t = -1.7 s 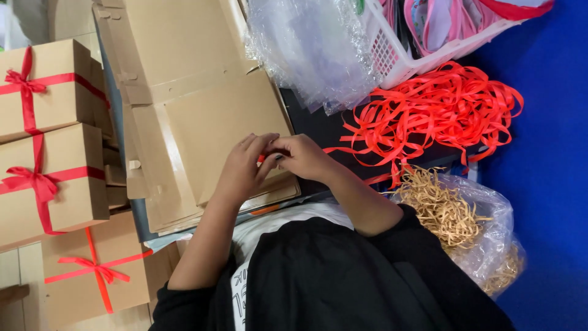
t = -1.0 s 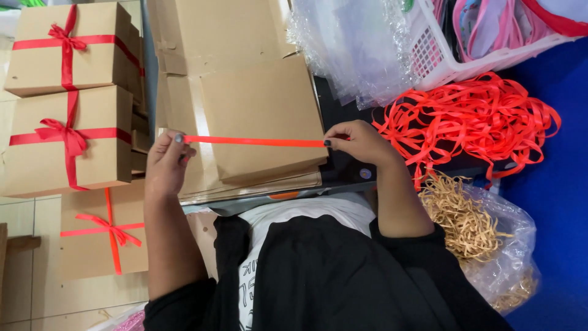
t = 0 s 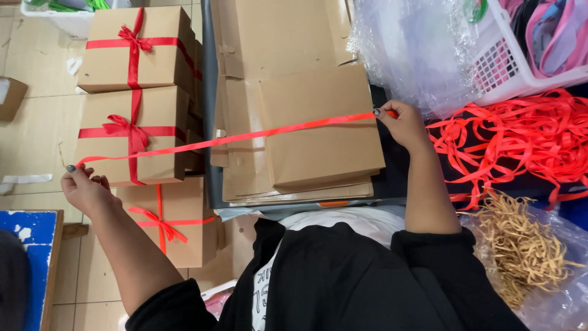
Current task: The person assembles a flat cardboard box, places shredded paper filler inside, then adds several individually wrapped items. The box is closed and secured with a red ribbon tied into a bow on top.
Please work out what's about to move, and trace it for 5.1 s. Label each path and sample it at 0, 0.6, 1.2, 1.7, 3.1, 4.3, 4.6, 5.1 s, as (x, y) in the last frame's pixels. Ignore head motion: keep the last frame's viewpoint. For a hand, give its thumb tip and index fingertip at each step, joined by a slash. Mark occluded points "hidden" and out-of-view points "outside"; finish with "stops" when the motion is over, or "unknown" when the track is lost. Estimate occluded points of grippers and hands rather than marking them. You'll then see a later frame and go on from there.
brown cardboard box: (322, 126) (322, 126) (322, 126) (320, 123) (337, 120) (349, 154) stops
length of red ribbon: (308, 124) (316, 111) (320, 116) (317, 115) (333, 116) (287, 133) (275, 136) (278, 139)
left hand: (70, 168)/(83, 170) (280, 133)/(271, 109) (318, 135)/(292, 117) (303, 134)/(277, 118) (284, 127)/(272, 120) (292, 161)/(300, 151) (284, 159)/(293, 146) (287, 152)/(301, 143)
right hand: (378, 112)/(381, 118) (348, 110)/(364, 109) (349, 118)/(351, 110) (366, 112)/(367, 105) (384, 112)/(388, 102) (394, 144)/(391, 138) (397, 134)/(394, 132) (392, 132)/(387, 134)

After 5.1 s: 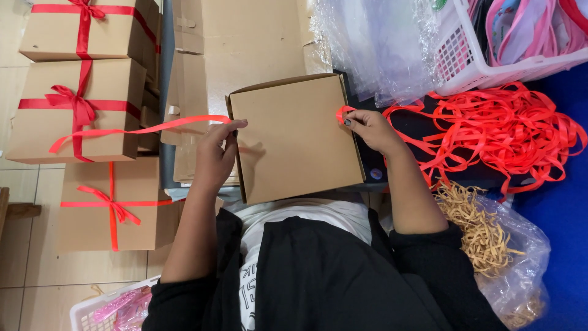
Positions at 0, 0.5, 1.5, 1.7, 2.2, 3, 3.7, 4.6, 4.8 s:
length of red ribbon: (223, 120) (228, 108) (284, 72) (280, 83) (279, 89) (290, 86) (284, 82) (280, 69) (282, 111)
left hand: (232, 134)/(245, 124) (240, 122)/(254, 114) (269, 55)/(292, 46) (273, 48)/(293, 36) (231, 106)/(255, 102) (280, 70)/(293, 75) (263, 50)/(276, 58) (281, 70)/(287, 74) (287, 147)/(293, 150)
right hand: (345, 119)/(340, 121) (340, 104)/(332, 77) (276, 97)/(277, 94) (266, 104)/(262, 107) (292, 73)/(288, 74) (294, 48)/(287, 65) (289, 90)/(288, 49) (300, 62)/(289, 51) (299, 40)/(295, 37)

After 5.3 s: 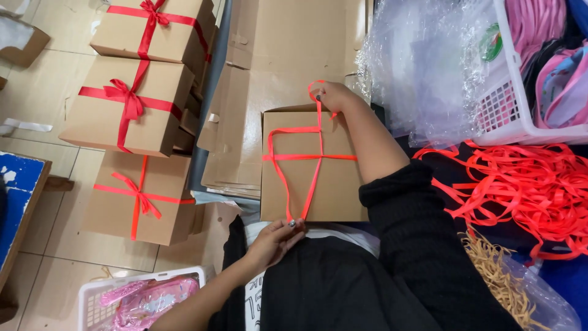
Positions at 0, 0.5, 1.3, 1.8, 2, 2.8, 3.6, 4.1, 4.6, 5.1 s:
brown cardboard box: (314, 164) (310, 172) (346, 143) (334, 159) stops
length of red ribbon: (319, 156) (314, 169) (346, 143) (343, 163) (346, 156) (335, 149) (331, 142) (332, 139) (331, 148) (333, 151)
left hand: (296, 224)/(292, 228) (266, 224)/(269, 219) (268, 142)/(274, 142) (300, 161)/(312, 153) (305, 139)/(313, 126) (325, 152)/(334, 153) (322, 133)/(321, 138) (321, 134)/(308, 131) (311, 148)/(313, 143) (316, 151)/(310, 152)
right hand: (321, 97)/(323, 102) (335, 113)/(335, 117) (412, 132)/(397, 127) (381, 149)/(363, 146) (365, 134)/(354, 115) (319, 141)/(320, 111) (328, 153)/(333, 133) (336, 140)/(325, 135) (361, 142)/(362, 140) (350, 137)/(351, 139)

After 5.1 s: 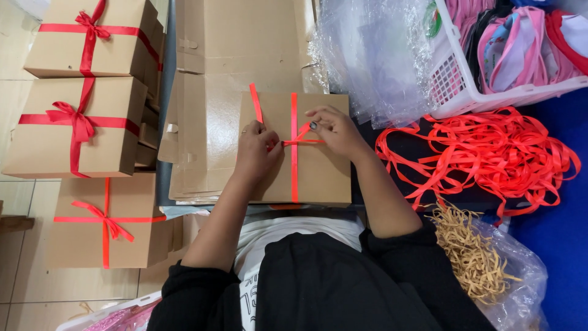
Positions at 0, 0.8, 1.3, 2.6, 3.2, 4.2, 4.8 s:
brown cardboard box: (295, 147) (295, 147) (295, 147) (295, 147) (295, 147) (297, 148) (276, 150)
length of red ribbon: (295, 142) (298, 142) (296, 139) (295, 142) (296, 143) (295, 152) (280, 153)
left hand: (278, 143)/(273, 146) (290, 131)/(294, 142) (283, 124)/(286, 129) (289, 131)/(290, 132) (290, 144)/(292, 140) (271, 154)/(250, 127) (236, 182)/(217, 173)
right hand: (309, 124)/(311, 127) (296, 119)/(297, 129) (301, 122)/(296, 127) (296, 136)/(295, 130) (298, 138)/(287, 131) (329, 124)/(338, 116) (326, 157)/(330, 142)

